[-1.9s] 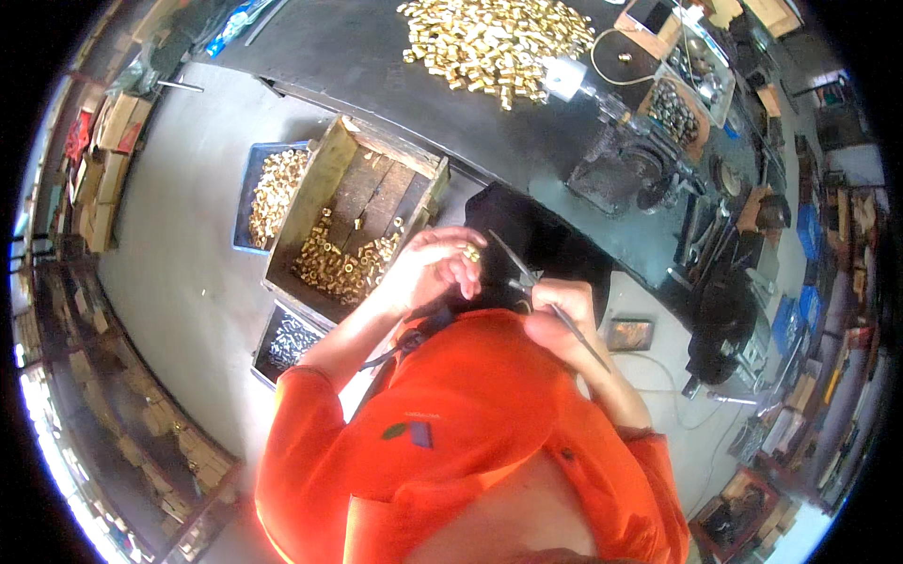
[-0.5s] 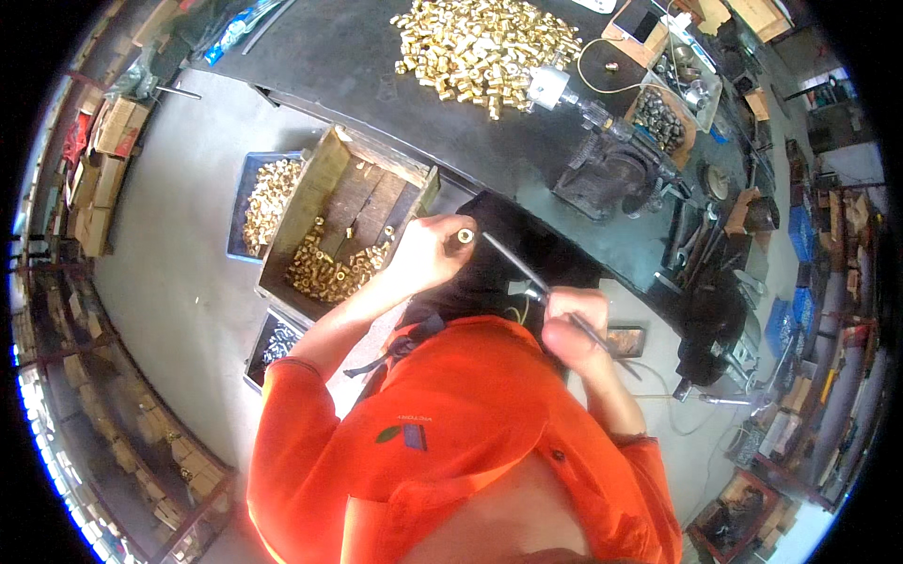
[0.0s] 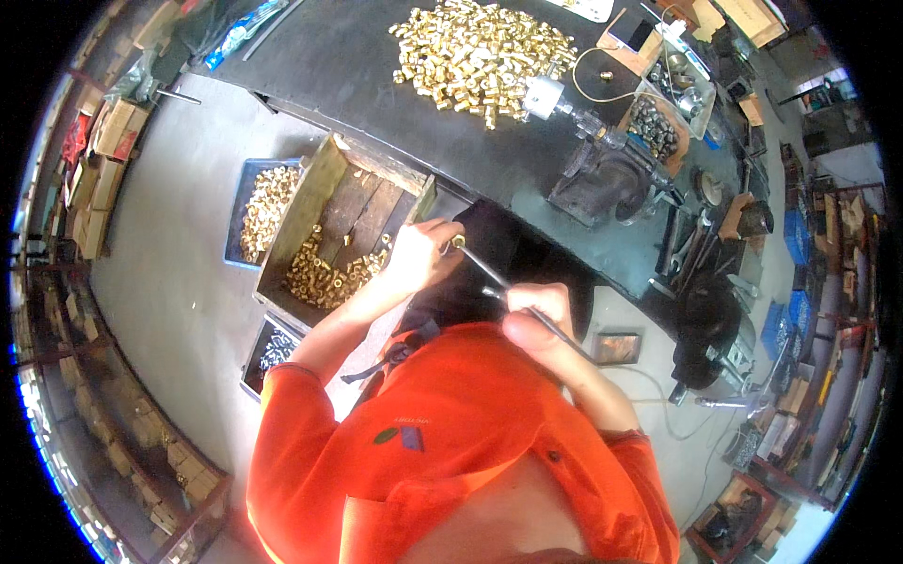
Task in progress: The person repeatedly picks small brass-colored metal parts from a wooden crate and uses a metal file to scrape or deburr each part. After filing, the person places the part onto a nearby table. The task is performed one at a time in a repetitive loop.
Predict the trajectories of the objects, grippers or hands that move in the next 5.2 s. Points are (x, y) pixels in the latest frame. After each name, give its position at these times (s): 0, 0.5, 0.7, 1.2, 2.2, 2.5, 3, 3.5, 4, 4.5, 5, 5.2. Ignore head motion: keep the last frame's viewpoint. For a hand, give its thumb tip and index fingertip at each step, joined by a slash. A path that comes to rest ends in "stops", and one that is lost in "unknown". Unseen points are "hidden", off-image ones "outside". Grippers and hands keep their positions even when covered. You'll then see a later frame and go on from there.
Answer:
round metal file: (528, 305) (511, 286) (554, 291) (851, 439) (544, 340) (521, 375) (547, 370) (544, 370) (577, 314) (531, 308) stops
small metal plug gauge: (498, 295) (522, 290) (531, 288) (728, 528) (735, 479) (727, 473) (730, 461) (724, 468) (565, 336) (506, 292) stops
small brass fitting: (456, 241) (485, 259) (476, 217) (491, 56) hidden hidden hidden hidden hidden hidden hidden hidden
small brass fitting: hidden hidden hidden hidden hidden hidden hidden hidden (367, 217) (474, 270) (493, 284) (492, 278)
left hand: (455, 250)/(460, 233) (489, 267)/(494, 248) (477, 223)/(477, 207) (508, 68)/(503, 50) (366, 175)/(370, 166) (367, 181)/(370, 174) (378, 216)/(381, 212) (393, 242)/(395, 232) (370, 224)/(372, 214) (473, 278)/(478, 267) (492, 295)/(505, 279) (503, 293)/(508, 284)
right hand: (501, 324)/(532, 321) (493, 292)/(515, 294) (536, 320)/(563, 319) (760, 540)/(741, 506) (769, 508)/(741, 531) (768, 444)/(688, 495) (751, 478)/(690, 490) (737, 493)/(693, 498) (655, 407)/(629, 396) (499, 330)/(536, 322) (508, 320)/(533, 317) (503, 317)/(528, 315)

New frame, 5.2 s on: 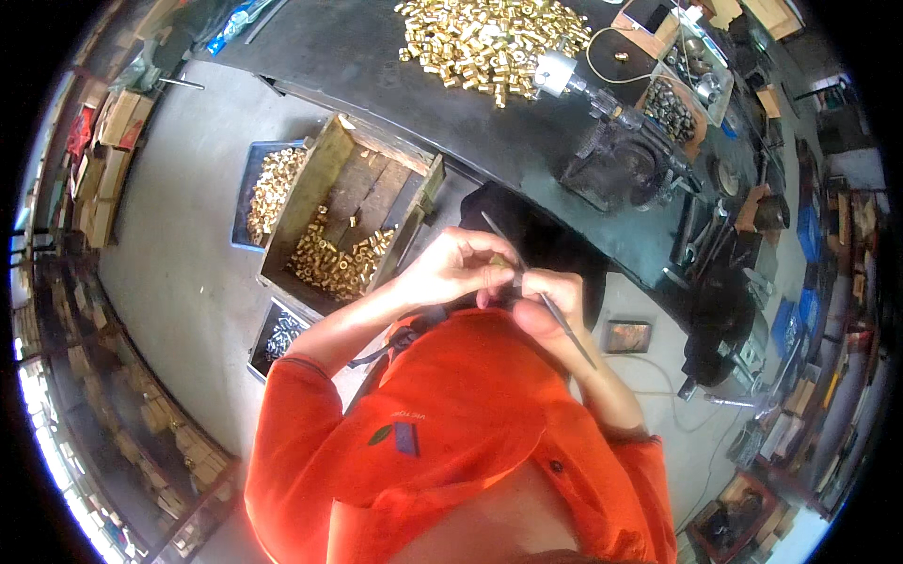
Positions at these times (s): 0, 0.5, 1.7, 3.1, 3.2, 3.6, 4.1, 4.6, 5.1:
round metal file: (539, 290) (543, 312) (539, 312) (552, 300) (551, 299) (550, 298) (534, 297) (524, 303) (527, 296)
small metal plug gauge: (515, 281) (513, 300) (510, 297) hidden hidden hidden (506, 284) stops
small brass fitting: (498, 262) (467, 229) (462, 152) hidden hidden hidden hidden hidden hidden
small brass fitting: hidden hidden hidden hidden hidden hidden (469, 265) (485, 275) (494, 273)
left hand: (509, 279)/(514, 269) (463, 236)/(470, 219) (468, 162)/(464, 160) (412, 234)/(413, 228) (409, 239)/(411, 231) (399, 234)/(403, 222) (460, 253)/(482, 257) (487, 265)/(487, 274) (495, 276)/(497, 274)
right hand: (509, 304)/(535, 302) (521, 347)/(554, 332) (514, 329)/(546, 326) (544, 316)/(555, 317) (543, 317)/(555, 318) (540, 315)/(554, 316) (508, 320)/(539, 313) (505, 316)/(526, 311) (506, 309)/(528, 307)

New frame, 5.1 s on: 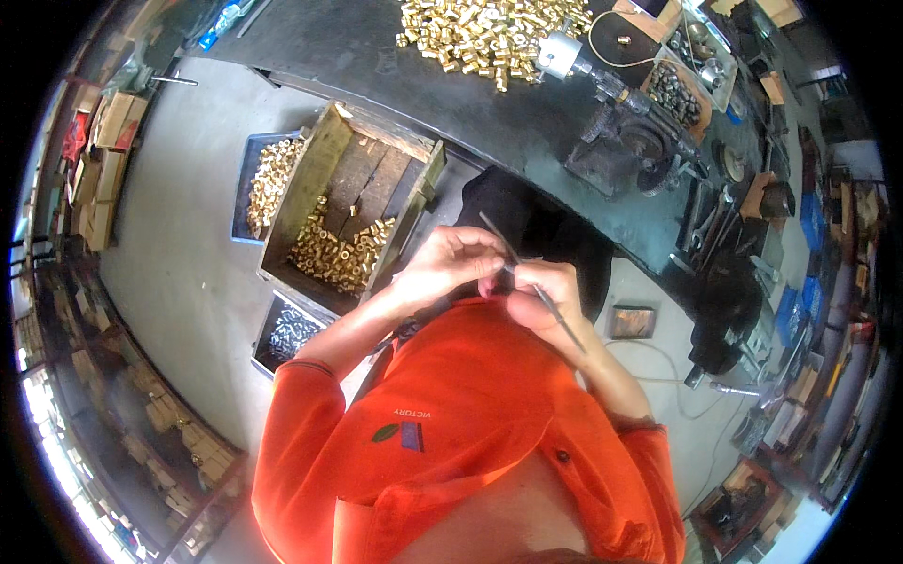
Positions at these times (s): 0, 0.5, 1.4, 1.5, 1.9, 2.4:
round metal file: (533, 283) (545, 307) (531, 291) (538, 292) (542, 304) (554, 292)
small metal plug gauge: (509, 268) (515, 292) (502, 277) (511, 277) (510, 288) (524, 278)
small brass fitting: (499, 261) (468, 226) (460, 210) (453, 205) (475, 114) hidden
left hand: (501, 263)/(503, 261) (464, 236)/(469, 219) (462, 218)/(463, 204) (456, 209)/(454, 198) (483, 120)/(475, 111) (446, 81)/(448, 66)
right hand: (512, 297)/(535, 295) (520, 332)/(553, 324) (509, 306)/(536, 305) (514, 313)/(543, 312) (526, 313)/(547, 314) (542, 312)/(561, 312)

